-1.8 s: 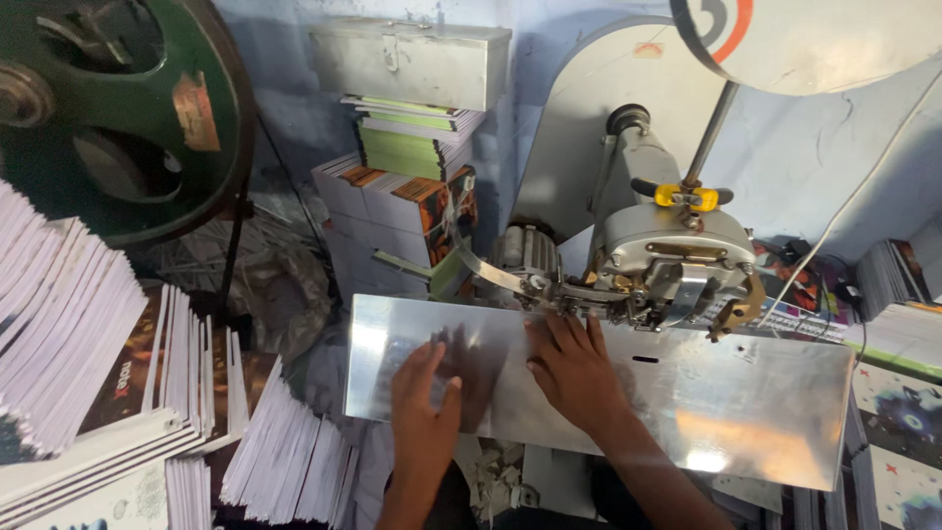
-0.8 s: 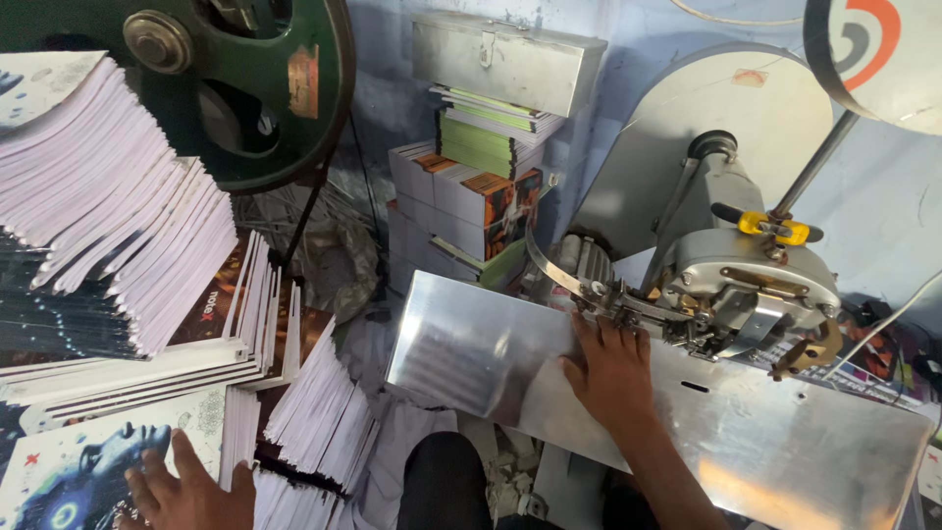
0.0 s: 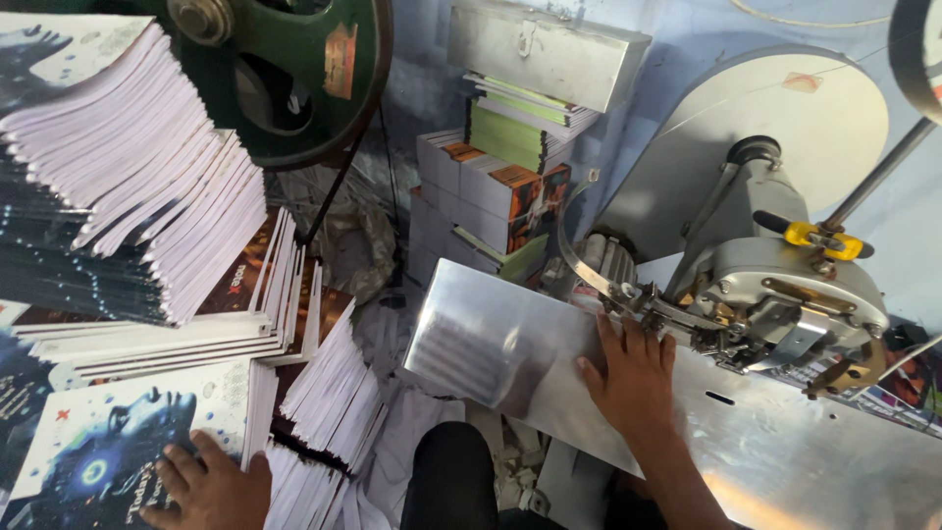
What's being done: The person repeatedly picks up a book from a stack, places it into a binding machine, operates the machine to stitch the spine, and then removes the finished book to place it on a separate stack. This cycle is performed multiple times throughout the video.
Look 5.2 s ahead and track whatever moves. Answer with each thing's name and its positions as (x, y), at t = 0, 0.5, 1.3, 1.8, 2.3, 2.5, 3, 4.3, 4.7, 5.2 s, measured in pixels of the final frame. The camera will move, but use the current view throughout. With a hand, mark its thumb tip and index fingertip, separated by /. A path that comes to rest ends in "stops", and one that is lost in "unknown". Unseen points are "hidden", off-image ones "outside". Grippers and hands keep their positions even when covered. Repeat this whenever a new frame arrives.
dark blue and white notebook with a face on the cover: (135, 449) (129, 457) (130, 466) (121, 473) (183, 462) (216, 451) (348, 421) (471, 419) (489, 410) (475, 368)
left hand: (263, 457)/(193, 432) (258, 466)/(215, 433) (303, 474)/(259, 438) (313, 480)/(266, 441) (345, 476)/(307, 452) (322, 417)/(280, 377) (358, 365)/(360, 330) (429, 370)/(426, 337) (386, 360)/(393, 341) (384, 413)/(392, 391)
right hand: (581, 363)/(604, 313) (535, 381)/(548, 341) (326, 428)/(337, 394) (306, 422)/(304, 437) (332, 442)/(328, 435) (370, 428)/(363, 420) (465, 409)/(454, 399) (557, 422)/(539, 409) (576, 424)/(558, 411) (562, 385)/(547, 370)

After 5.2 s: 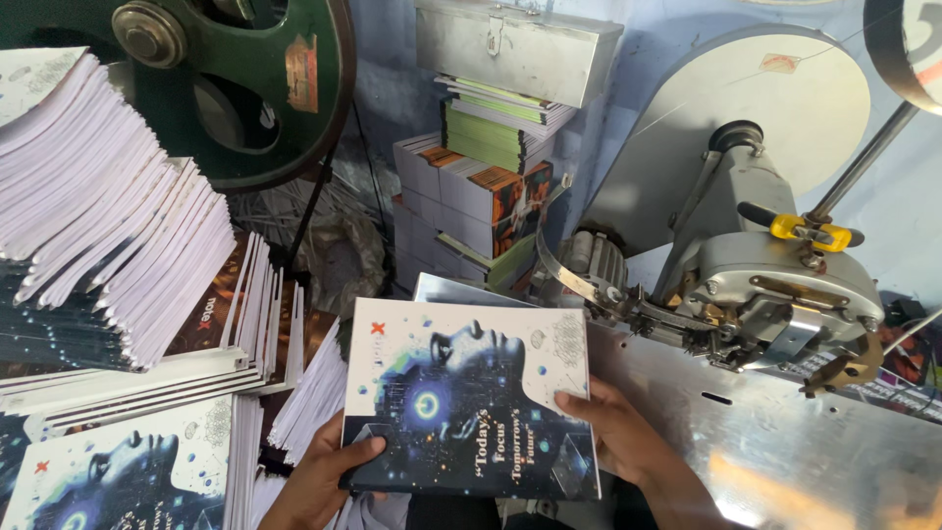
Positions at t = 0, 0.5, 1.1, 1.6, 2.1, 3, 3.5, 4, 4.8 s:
dark blue and white notebook with a face on the cover: (468, 397) (417, 363) (407, 325) (413, 330) (436, 339) (478, 356) (518, 375) (561, 387) (617, 404)
left hand: (381, 438)/(389, 413) (336, 421)/(342, 400) (221, 334)/(297, 338) (313, 325)/(317, 319) (368, 277)/(369, 274) (430, 282)/(403, 276) (466, 300)/(460, 281) (503, 323)/(503, 298) (552, 338)/(555, 314)
right hand: (562, 396)/(546, 379) (565, 397)/(543, 363) (509, 430)/(498, 417) (503, 374)/(493, 362) (524, 327)/(516, 324) (562, 346)/(564, 355) (610, 356)/(614, 363) (659, 371)/(662, 379) (719, 383)/(722, 396)

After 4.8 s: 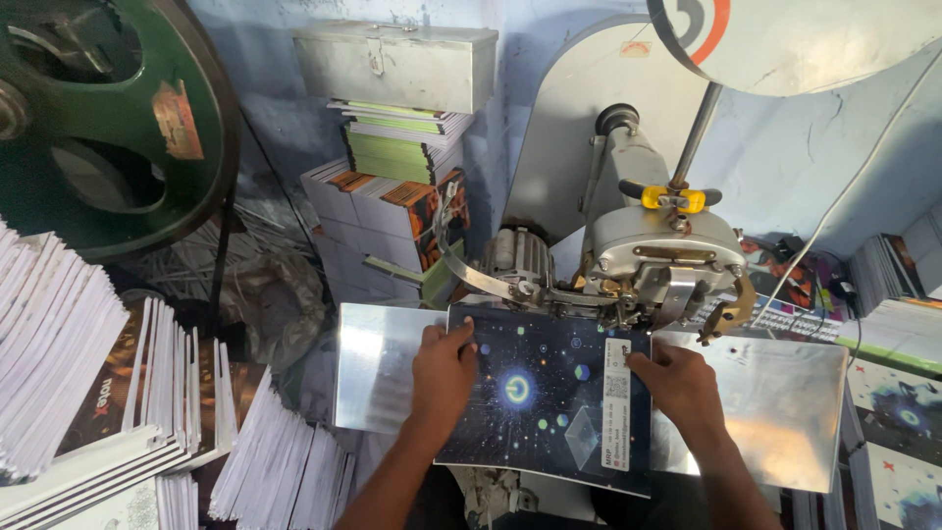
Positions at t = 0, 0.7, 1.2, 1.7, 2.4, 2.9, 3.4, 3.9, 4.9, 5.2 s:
dark blue and white notebook with a face on the cover: (545, 397) (574, 395) (579, 394) (584, 393) (622, 398) (648, 402) (652, 401) (678, 405) (722, 405) (727, 406)
left hand: (472, 347)/(471, 322) (499, 347)/(500, 325) (507, 349)/(506, 325) (509, 348)/(510, 326) (547, 354)/(549, 332) (571, 360)/(574, 336) (576, 359)/(577, 338) (596, 365)/(599, 340) (631, 370)/(641, 340) (633, 370)/(644, 342)
right hand: (632, 357)/(640, 368) (651, 369)/(667, 319) (659, 371)/(673, 323) (657, 363)/(675, 317) (660, 362)/(669, 319) (681, 363)/(705, 338) (685, 363)/(706, 336) (678, 360)/(694, 320) (670, 363)/(691, 326) (673, 364)/(698, 332)

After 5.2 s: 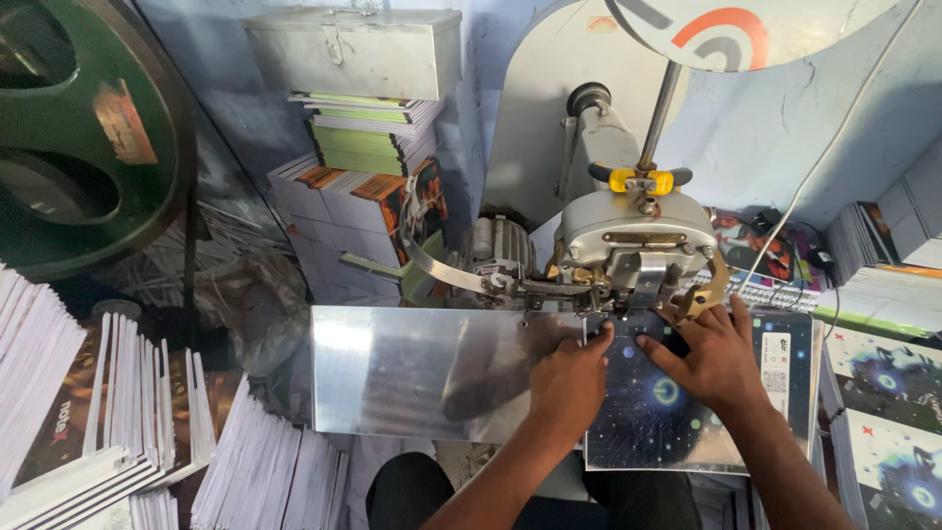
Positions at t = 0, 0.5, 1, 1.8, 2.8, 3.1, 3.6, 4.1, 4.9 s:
dark blue and white notebook with a face on the cover: (698, 390) (700, 391) (702, 389) (788, 388) outside outside (922, 371) (912, 375) outside
left hand: (603, 360)/(613, 330) (607, 361)/(614, 330) (610, 373)/(617, 327) (725, 423)/(710, 351) outside (905, 373)/(918, 382) (842, 339)/(862, 354) (826, 334)/(855, 354) (760, 348)/(738, 335)
right hand: (644, 350)/(668, 315) (645, 349)/(667, 319) (712, 365)/(707, 308) (808, 369)/(815, 331) outside (885, 452)/(928, 381) outside outside outside

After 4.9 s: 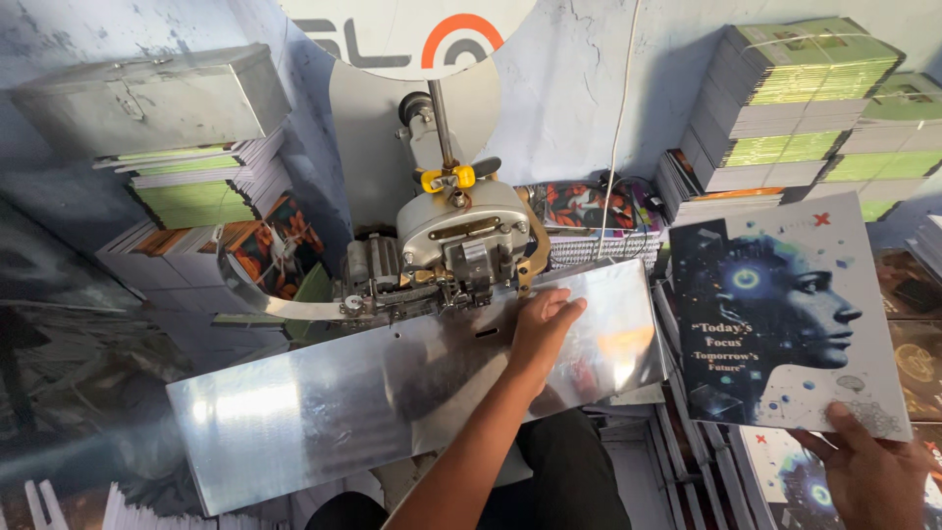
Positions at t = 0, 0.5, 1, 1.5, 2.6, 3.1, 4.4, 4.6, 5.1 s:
dark blue and white notebook with a face on the cover: (783, 317) (723, 317) (673, 322) hidden hidden hidden hidden hidden hidden
left hand: (580, 303)/(571, 294) (576, 305)/(564, 295) (573, 305)/(563, 297) (574, 306)/(560, 292) (519, 368)/(512, 323) (427, 400)/(431, 368) (260, 457)/(224, 418) (216, 476)/(170, 443) outside
right hand: (837, 405)/(838, 391) (763, 378)/(766, 370) (709, 346)/(718, 375) (737, 287)/(745, 297) (551, 350)/(575, 295) (504, 376)/(533, 317) (326, 385)/(291, 352) (315, 384)/(295, 343) (308, 389)/(291, 348)

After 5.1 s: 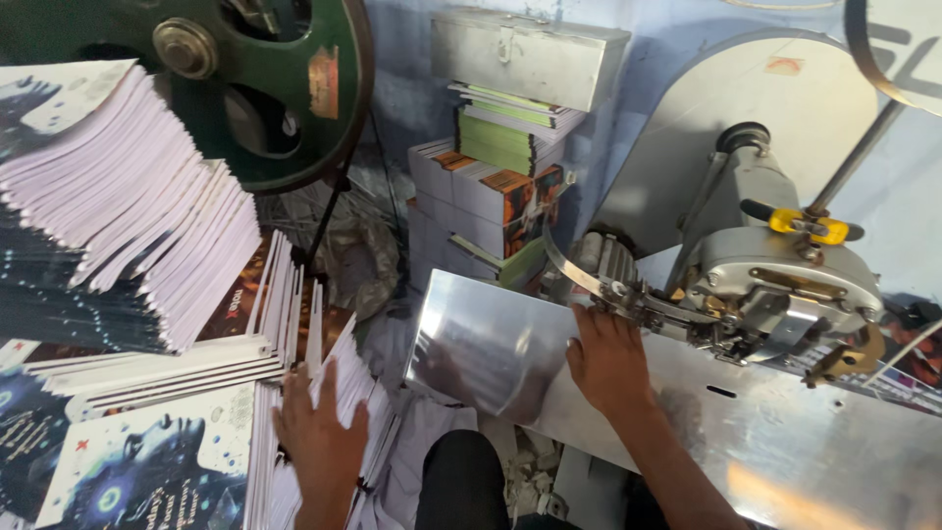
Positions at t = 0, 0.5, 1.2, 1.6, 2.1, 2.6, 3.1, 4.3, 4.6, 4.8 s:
dark blue and white notebook with a face on the cover: (144, 468) (144, 468) (109, 488) (114, 503) (106, 512) (148, 501) (210, 465) (393, 417) (429, 407) (441, 403)
left hand: (363, 406)/(329, 362) (284, 453)/(194, 425) (274, 471)/(211, 443) (280, 493)/(245, 458) (313, 491)/(273, 460) (342, 483)/(304, 462) (318, 445)/(295, 406) (386, 387)/(371, 361) (365, 363)/(363, 355) (351, 362)/(364, 361)
right hand: (571, 344)/(576, 304) (568, 347)/(572, 307) (557, 352)/(562, 308) (435, 413)/(440, 377) (334, 428)/(335, 453) (324, 458)/(311, 467) (374, 438)/(367, 429) (503, 410)/(490, 399) (533, 406)/(519, 396) (543, 401)/(530, 390)

